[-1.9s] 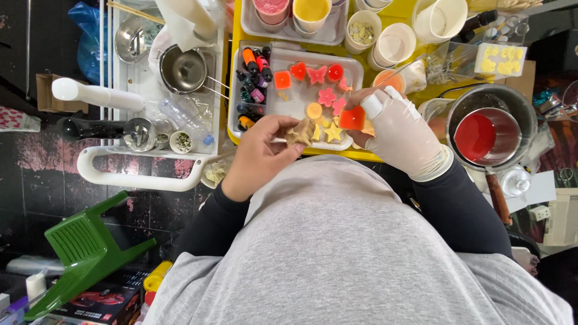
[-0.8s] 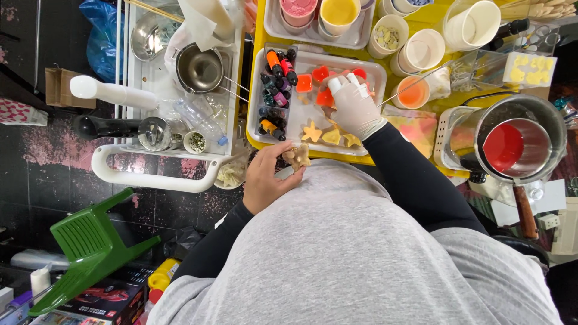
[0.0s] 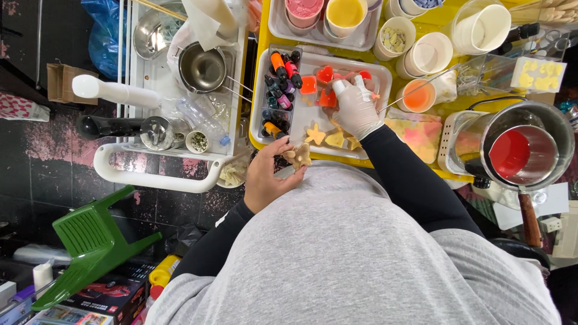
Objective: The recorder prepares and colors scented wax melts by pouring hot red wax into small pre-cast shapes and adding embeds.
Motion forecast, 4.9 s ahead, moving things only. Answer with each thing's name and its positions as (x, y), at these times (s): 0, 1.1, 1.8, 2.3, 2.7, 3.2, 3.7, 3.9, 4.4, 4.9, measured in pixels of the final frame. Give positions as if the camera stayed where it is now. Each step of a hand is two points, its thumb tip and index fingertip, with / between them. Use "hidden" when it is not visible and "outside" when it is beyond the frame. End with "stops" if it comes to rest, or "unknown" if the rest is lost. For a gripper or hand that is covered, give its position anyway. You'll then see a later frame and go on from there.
tan angel-shaped wax piece: (298, 156) (298, 155) (339, 154) (380, 178) (392, 184) (421, 184) (418, 179) (409, 177) (360, 164) (361, 144)
left hand: (304, 169)/(283, 137) (303, 170)/(282, 136) (338, 179)/(327, 125) (383, 219)/(391, 142) (416, 219)/(404, 152) (444, 220)/(436, 163) (433, 201)/(421, 152) (421, 191)/(411, 151) (369, 186)/(357, 144) (335, 160)/(321, 128)
right hand: (328, 110)/(331, 91) (326, 108)/(333, 86) (354, 186)/(360, 135) (390, 216)/(420, 181) (429, 223)/(437, 182) (460, 221)/(486, 208) (458, 220)/(485, 203) (446, 220)/(467, 190) (388, 188)/(388, 148) (367, 161)/(363, 137)

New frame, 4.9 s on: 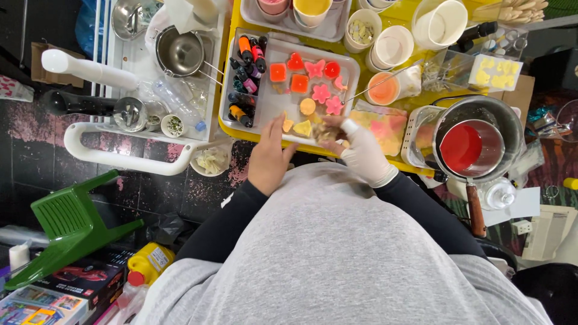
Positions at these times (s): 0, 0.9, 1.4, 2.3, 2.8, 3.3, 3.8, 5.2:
tan angel-shaped wax piece: (327, 133) (344, 122) (317, 121) (273, 119) (277, 129) stops
yellow angel-shaped wax melt: (286, 123) (284, 118) (294, 142) (282, 156) (342, 175) (396, 193) (404, 195) (526, 222)
left hand: (296, 145)/(280, 112) (288, 127)/(278, 113) (291, 163)/(281, 124) (278, 179)/(257, 140) (339, 203)/(341, 138) (401, 200)/(414, 173) (416, 204)/(433, 196) (472, 195)/(478, 188)
right hand: (323, 147)/(321, 123) (339, 133)/(345, 111) (303, 136)/(289, 114) (279, 136)/(270, 106) (365, 192)/(349, 166) (432, 210)/(428, 194) (445, 217)/(447, 203) outside

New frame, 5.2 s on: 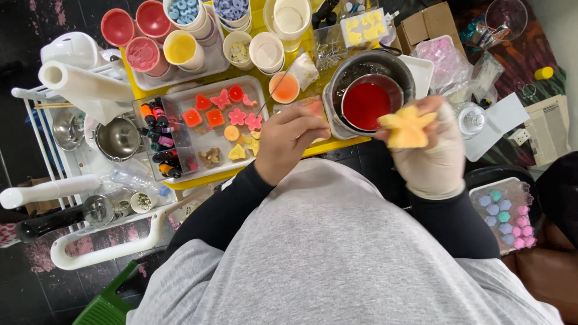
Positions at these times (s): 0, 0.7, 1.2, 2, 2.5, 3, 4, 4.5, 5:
yellow angel-shaped wax melt: (407, 127) (419, 113) (417, 110) (419, 113) (419, 117) (415, 119) (359, 138) (335, 128) (329, 125)
left hand: (326, 133)/(324, 124) (363, 111)/(381, 96) (370, 108)/(386, 96) (361, 112)/(348, 69) (369, 117)/(370, 84) (362, 115)/(368, 111) (359, 166)/(358, 110) (335, 149)/(330, 114) (323, 137)/(324, 116)
right hand: (434, 125)/(417, 118) (441, 112)/(434, 102) (439, 110)/(431, 100) (442, 114)/(436, 102) (439, 117)/(435, 106) (435, 118)/(433, 108) (380, 140)/(383, 129) (419, 127)/(429, 117) (409, 130)/(394, 139)

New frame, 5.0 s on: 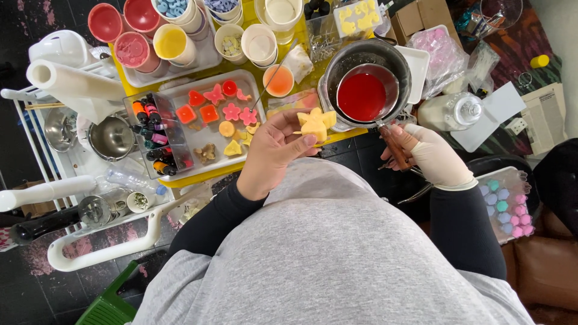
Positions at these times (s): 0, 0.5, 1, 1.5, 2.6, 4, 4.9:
yellow angel-shaped wax melt: (316, 124) (311, 132) (312, 146) (313, 143) (312, 122) (315, 118) (310, 124)
small steel pouring pot with wooden handle: (368, 93) (366, 92) (366, 91) (375, 89) (392, 94) (409, 89) (358, 79)
left hand: (310, 136)/(312, 114) (307, 151)/(306, 117) (308, 169)/(310, 126) (311, 165)/(311, 117) (314, 140)/(308, 103) (314, 135)/(303, 108) (316, 142)/(297, 116)
right hand: (399, 127)/(385, 136) (387, 131)/(377, 146) (385, 130)/(375, 141) (388, 135)/(380, 141) (418, 142)/(406, 151) (437, 149)/(420, 151) (398, 136)/(387, 142)

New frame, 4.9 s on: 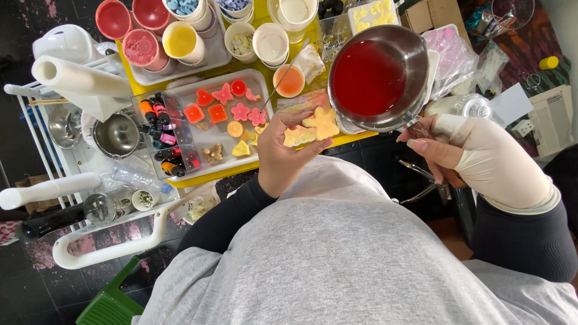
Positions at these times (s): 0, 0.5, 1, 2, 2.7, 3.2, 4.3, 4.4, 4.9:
yellow angel-shaped wax melt: (322, 123) (324, 130) (317, 130) (315, 128) (315, 127) (315, 126) (314, 128) (314, 128) (306, 130)
small steel pouring pot with wooden handle: (378, 78) (374, 78) (360, 84) (351, 83) (348, 82) (348, 80) (344, 79) stops
left hand: (328, 142)/(309, 115) (323, 155)/(316, 118) (313, 150)/(311, 114) (313, 147)/(306, 114) (313, 143)/(305, 112) (312, 144)/(305, 112) (312, 145)/(305, 113) (312, 145)/(304, 114) (307, 149)/(299, 116)
right hand: (416, 137)/(402, 142) (416, 139)/(404, 141) (400, 141)/(394, 144) (393, 145)/(386, 134) (387, 141)/(384, 134) (386, 141)/(385, 133) (384, 140)/(383, 134) (384, 140)/(384, 135) (387, 130)/(383, 135)

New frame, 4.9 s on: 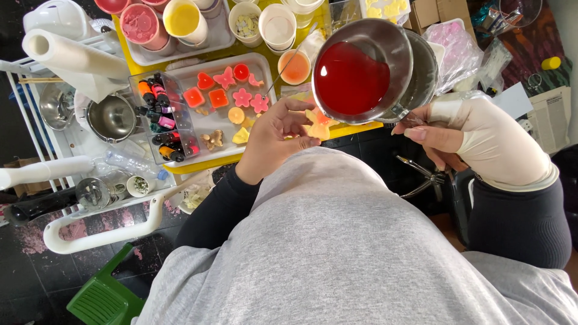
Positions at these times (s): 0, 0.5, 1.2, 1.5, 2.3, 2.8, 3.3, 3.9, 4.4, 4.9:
yellow angel-shaped wax melt: (318, 124) (305, 121) (297, 117) (298, 115) (297, 115) (302, 116) (304, 112) stops
small steel pouring pot with wooden handle: (362, 70) (354, 70) (349, 72) (349, 71) (354, 69) (358, 68) (356, 69) (355, 67) (356, 67) (360, 67)
left hand: (318, 143)/(311, 109) (306, 141)/(294, 109) (299, 136)/(283, 108) (301, 134)/(284, 108) (301, 132)/(282, 108) (305, 135)/(288, 107) (309, 131)/(290, 105) (310, 131)/(291, 102) stops
right hand: (405, 127)/(399, 132) (396, 126)/(384, 129) (386, 131)/(375, 130) (386, 130)/(374, 127) (388, 128)/(378, 129) (393, 126)/(383, 128) stops

